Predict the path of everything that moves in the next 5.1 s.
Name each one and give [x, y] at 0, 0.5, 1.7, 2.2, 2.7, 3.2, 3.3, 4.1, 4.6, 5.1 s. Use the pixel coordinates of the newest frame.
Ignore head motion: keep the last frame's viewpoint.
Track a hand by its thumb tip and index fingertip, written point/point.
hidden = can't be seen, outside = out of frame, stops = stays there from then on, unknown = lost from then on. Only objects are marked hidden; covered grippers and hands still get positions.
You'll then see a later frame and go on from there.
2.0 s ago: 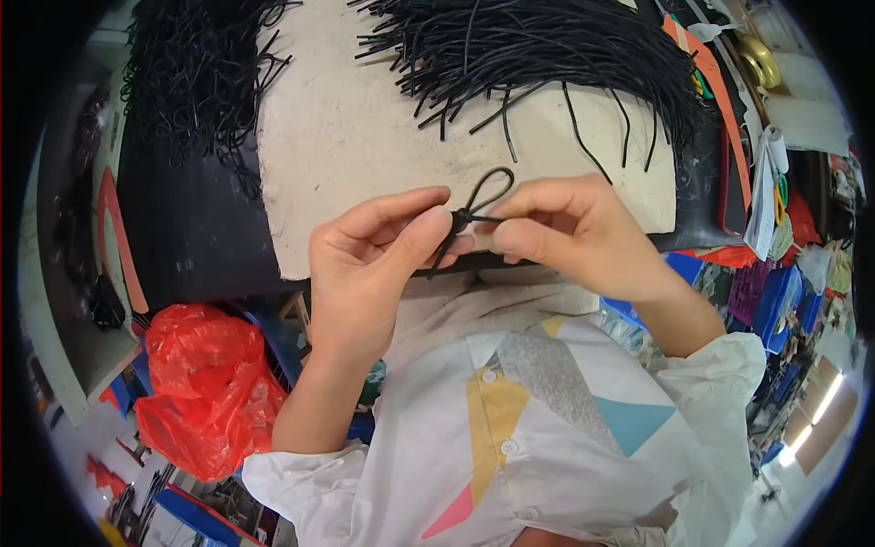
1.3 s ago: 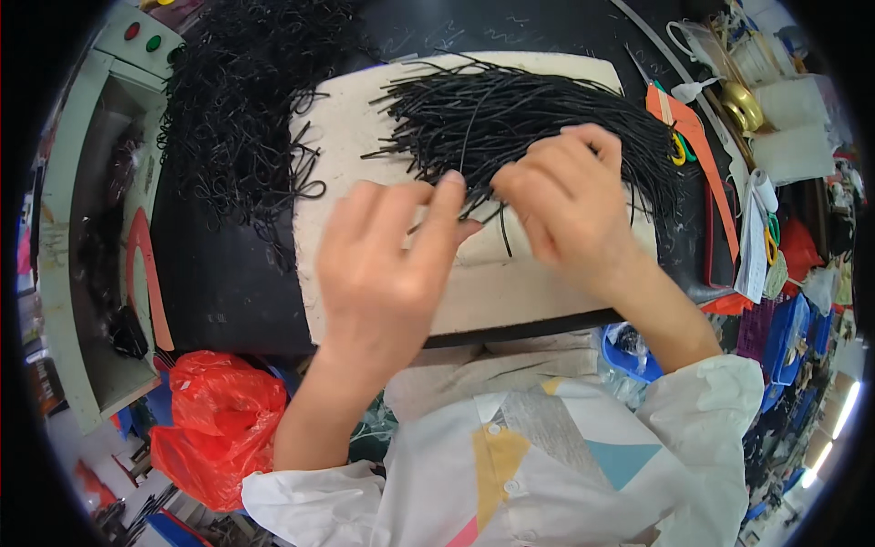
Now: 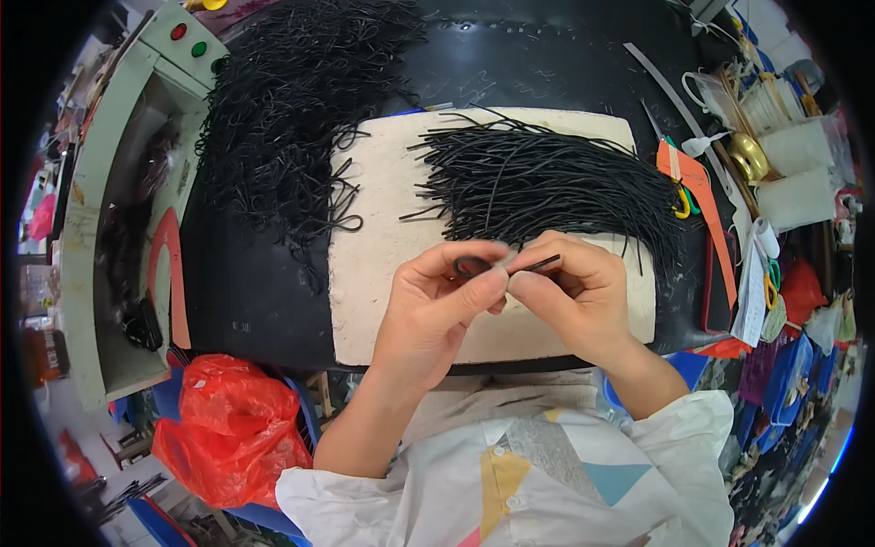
black cord: [485, 267] [495, 282] [524, 336] [511, 328] [502, 332] [506, 357] [490, 344] [474, 343] [492, 366] [487, 358]
left hand: [494, 276]/[496, 237] [482, 298]/[475, 275] [491, 346]/[495, 333] [495, 334]/[498, 328] [487, 349]/[488, 343] [491, 365]/[474, 341] [466, 356]/[459, 342] [460, 356]/[461, 343] [470, 356]/[481, 347] [469, 351]/[477, 339]
right hand: [514, 281]/[508, 269] [532, 296]/[529, 286] [521, 269]/[518, 273] [500, 345]/[506, 327] [516, 313]/[512, 306] [525, 359]/[519, 357] [520, 351]/[516, 345] [528, 329]/[518, 316] [510, 347]/[503, 332] [504, 348]/[507, 337]

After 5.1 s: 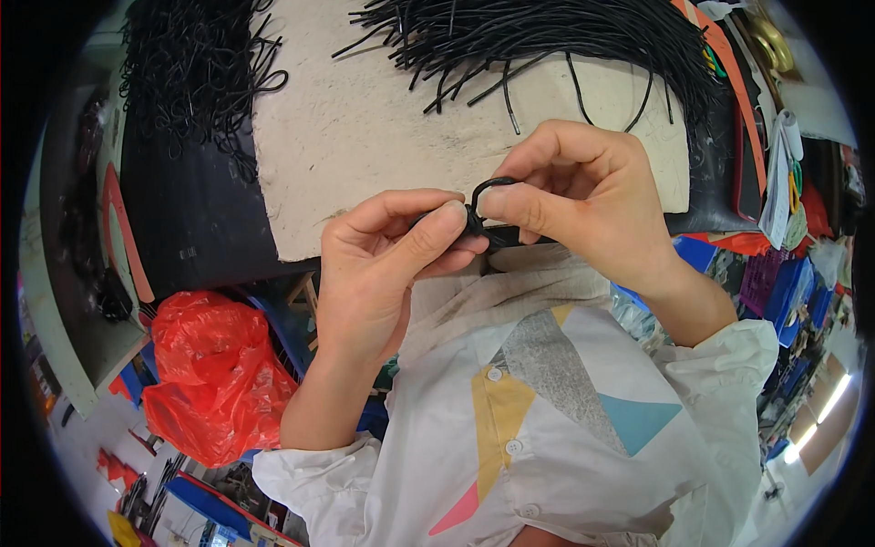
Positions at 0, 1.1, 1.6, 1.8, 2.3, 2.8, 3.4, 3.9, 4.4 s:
black cord: [472, 220] [460, 203] [477, 211] [464, 205] [460, 200] [454, 219] [502, 273] [496, 215] [483, 214]
left hand: [444, 211]/[455, 194] [432, 198]/[438, 185] [451, 202]/[456, 190] [442, 201]/[446, 186] [427, 190]/[434, 180] [403, 197]/[414, 196] [489, 273]/[492, 266] [468, 241]/[475, 210] [471, 256]/[481, 219]
right hand: [496, 199]/[501, 185] [492, 217]/[489, 210] [500, 199]/[491, 190] [496, 217]/[492, 215] [494, 217]/[497, 212] [503, 225]/[504, 212] [497, 227]/[506, 262] [506, 212]/[500, 183] [499, 230]/[494, 215]

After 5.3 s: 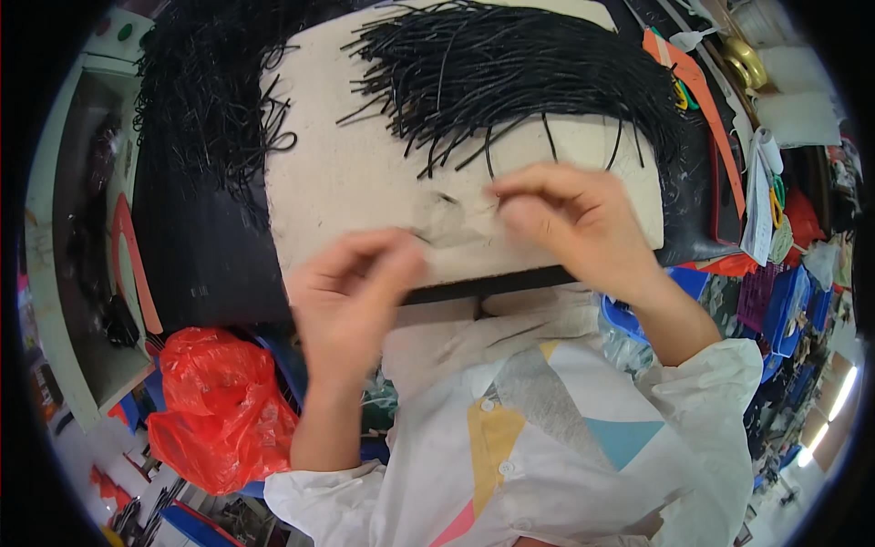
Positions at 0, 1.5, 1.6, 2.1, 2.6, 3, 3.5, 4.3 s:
black cord: hidden [416, 184] [406, 181] [447, 206] [460, 228] [439, 207] [461, 226] [426, 221]
left hand: [391, 242]/[390, 224] [389, 203]/[387, 184] [390, 199]/[389, 183] [421, 206]/[419, 181] [441, 247]/[435, 212] [412, 229]/[411, 207] [445, 253]/[440, 228] [410, 236]/[413, 216]
right hand: [510, 204]/[507, 193] [483, 201]/[467, 179] [468, 211]/[457, 186] [462, 228]/[455, 206] [476, 211]/[468, 216] [491, 263]/[489, 251] [478, 234]/[490, 210] [475, 266]/[469, 262]

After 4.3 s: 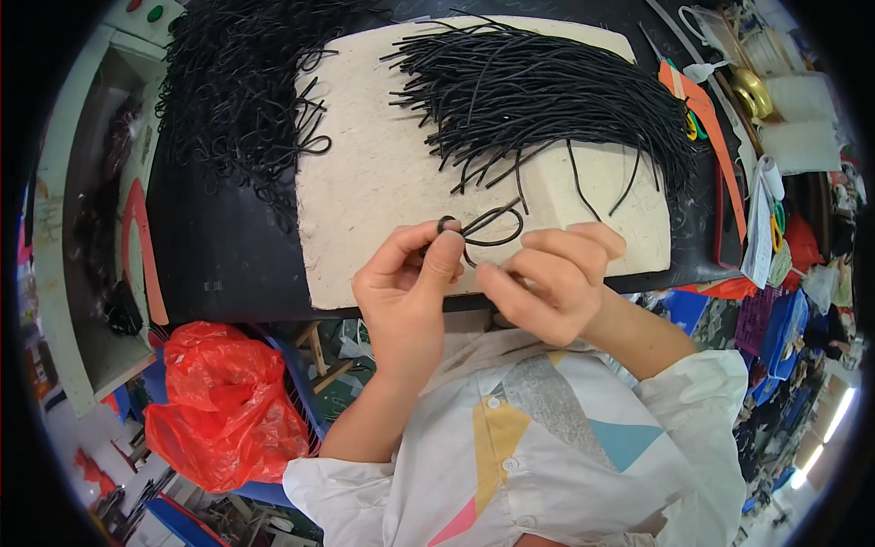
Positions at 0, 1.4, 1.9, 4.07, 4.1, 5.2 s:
black cord: [462, 232] [484, 262] [468, 253] [473, 258] [472, 257] [463, 255]
left hand: [446, 246]/[448, 227] [471, 291]/[458, 266] [456, 264]/[454, 246] [455, 263]/[457, 245] [455, 263]/[458, 245] [440, 245]/[451, 239]
right hand: [503, 277]/[501, 272] [503, 266]/[489, 261] [510, 241]/[502, 233] [492, 266]/[490, 249] [492, 264]/[490, 248] [511, 261]/[506, 243]

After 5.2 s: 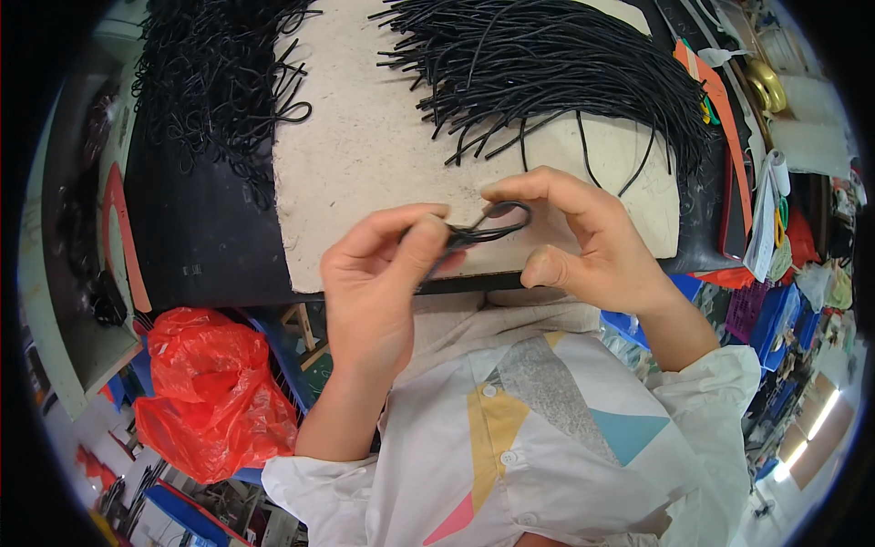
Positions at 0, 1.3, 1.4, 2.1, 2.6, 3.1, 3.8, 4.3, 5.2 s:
black cord: [458, 237] [490, 254] [495, 259] [493, 255] [492, 255] [478, 253] hidden hidden hidden
black cord: hidden hidden hidden hidden hidden hidden hidden [459, 165] [486, 221]
left hand: [431, 225]/[445, 218] [462, 260]/[470, 240] [475, 263]/[479, 251] [479, 278]/[481, 250] [479, 293]/[481, 261] [459, 249]/[470, 240] [414, 100]/[419, 60] [443, 176]/[431, 161] [468, 245]/[464, 214]
right hand: [513, 244]/[508, 223] [512, 234]/[505, 236] [505, 242]/[504, 245] [504, 258]/[499, 244] [498, 271]/[493, 254] [514, 231]/[496, 226] [507, 53]/[492, 46] [499, 191]/[490, 166] [512, 227]/[524, 206]

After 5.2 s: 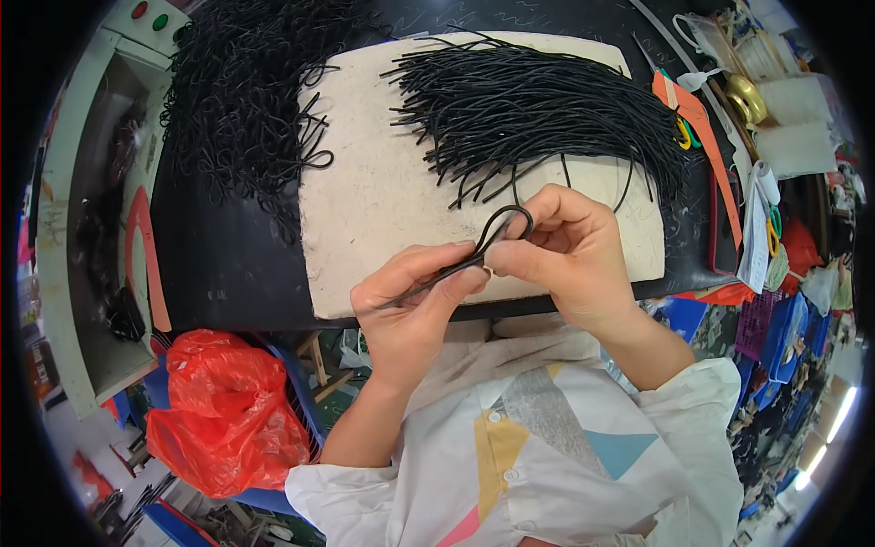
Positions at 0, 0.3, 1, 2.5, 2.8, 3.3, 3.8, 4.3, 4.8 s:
black cord: [481, 252] [476, 295] [485, 275] [479, 275] [478, 286] [479, 290] [473, 283] [468, 282] [463, 281]
left hand: [468, 272]/[464, 247] [488, 305]/[489, 290] [472, 276]/[479, 264] [458, 287]/[461, 265] [458, 284]/[463, 272] [455, 283]/[460, 267] [459, 287]/[458, 272] [451, 280]/[461, 265] [440, 278]/[448, 263]
right hand: [501, 255]/[511, 238] [491, 244]/[484, 202] [488, 293]/[488, 261] [510, 263]/[505, 250] [505, 270]/[497, 248] [504, 276]/[499, 257] [506, 267]/[505, 258] [486, 289]/[484, 272] [494, 292]/[496, 282]

